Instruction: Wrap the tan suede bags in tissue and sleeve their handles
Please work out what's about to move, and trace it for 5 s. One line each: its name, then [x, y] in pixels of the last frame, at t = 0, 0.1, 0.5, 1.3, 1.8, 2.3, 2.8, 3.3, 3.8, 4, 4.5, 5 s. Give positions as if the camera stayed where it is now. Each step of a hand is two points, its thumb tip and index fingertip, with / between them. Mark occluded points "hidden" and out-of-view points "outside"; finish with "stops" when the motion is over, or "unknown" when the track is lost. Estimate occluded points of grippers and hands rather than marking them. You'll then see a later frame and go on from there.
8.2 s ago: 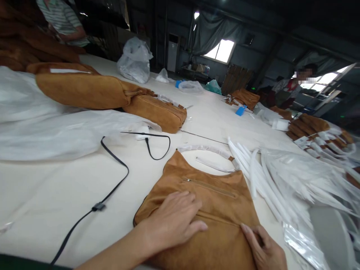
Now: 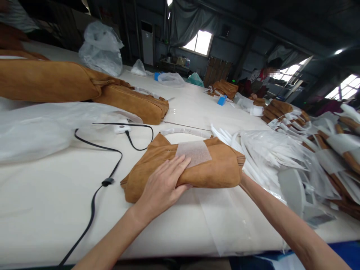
tan suede bag: [186, 169] [188, 173] [187, 177] [189, 173] [195, 167] [192, 172] [189, 169] [190, 172] [191, 170] [188, 171] stops
translucent tissue strip: [194, 154] [199, 160] [200, 160] [201, 135] [221, 221] [201, 226] [190, 130] stops
left hand: [188, 184]/[191, 159] [196, 194]/[197, 169] [189, 171]/[191, 167] [184, 190]/[183, 172] [188, 163]/[182, 157] [184, 177]/[182, 170] [175, 177]/[180, 176] [143, 186]/[152, 187] [189, 168]/[193, 164] [192, 186]/[198, 167] [183, 181]/[187, 164] [178, 176]/[180, 156]

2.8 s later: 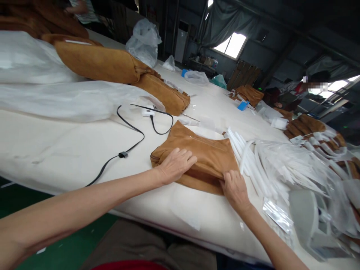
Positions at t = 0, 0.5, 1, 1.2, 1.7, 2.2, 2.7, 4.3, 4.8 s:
left hand: [184, 162]/[189, 163] [157, 162]/[164, 165] [200, 156]/[203, 154] [198, 175]/[207, 159] [191, 169]/[198, 154] [187, 163]/[193, 145] [196, 192]/[209, 167] unknown
right hand: [224, 177]/[224, 178] [228, 186]/[215, 175] [222, 186]/[208, 177] [220, 189]/[209, 179] [202, 170]/[205, 154] [205, 175]/[210, 161] [207, 173]/[212, 160] [125, 104]/[120, 103] unknown

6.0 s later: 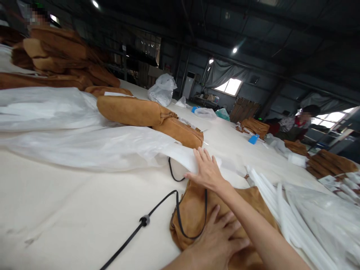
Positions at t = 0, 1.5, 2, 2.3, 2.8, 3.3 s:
tan suede bag: [222, 221] hidden [232, 227] [226, 224] [240, 230] hidden
white foam sheet: [188, 157] [156, 99] [259, 140] [320, 188] outside [218, 261]
white foam sheet: hidden [164, 129] [171, 127] stops
right hand: [189, 170]/[195, 152] [177, 119]/[179, 118] [273, 138]/[271, 135] outside outside [259, 242]/[263, 250]

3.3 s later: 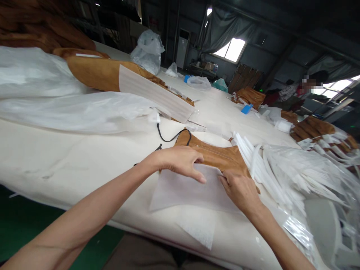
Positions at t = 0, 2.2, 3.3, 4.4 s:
tan suede bag: hidden [209, 158] [207, 165] [201, 167]
translucent tissue strip: [198, 227] [198, 227] [198, 227] [219, 123]
white foam sheet: [191, 189] [210, 187] [205, 193] [223, 203]
right hand: [222, 176]/[224, 182] [243, 197]/[240, 189] [241, 204]/[220, 189] [221, 127]/[221, 127]

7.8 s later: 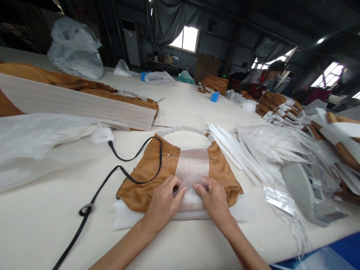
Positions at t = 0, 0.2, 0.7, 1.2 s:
tan suede bag: [180, 174] [180, 174] [170, 177] [171, 174]
left hand: [184, 186]/[180, 190] [183, 193]/[190, 186] [199, 202]/[203, 182] [203, 205]/[202, 182]
right hand: [195, 184]/[201, 192] [196, 184]/[200, 190] [220, 180]/[221, 176] [348, 197]/[348, 202]

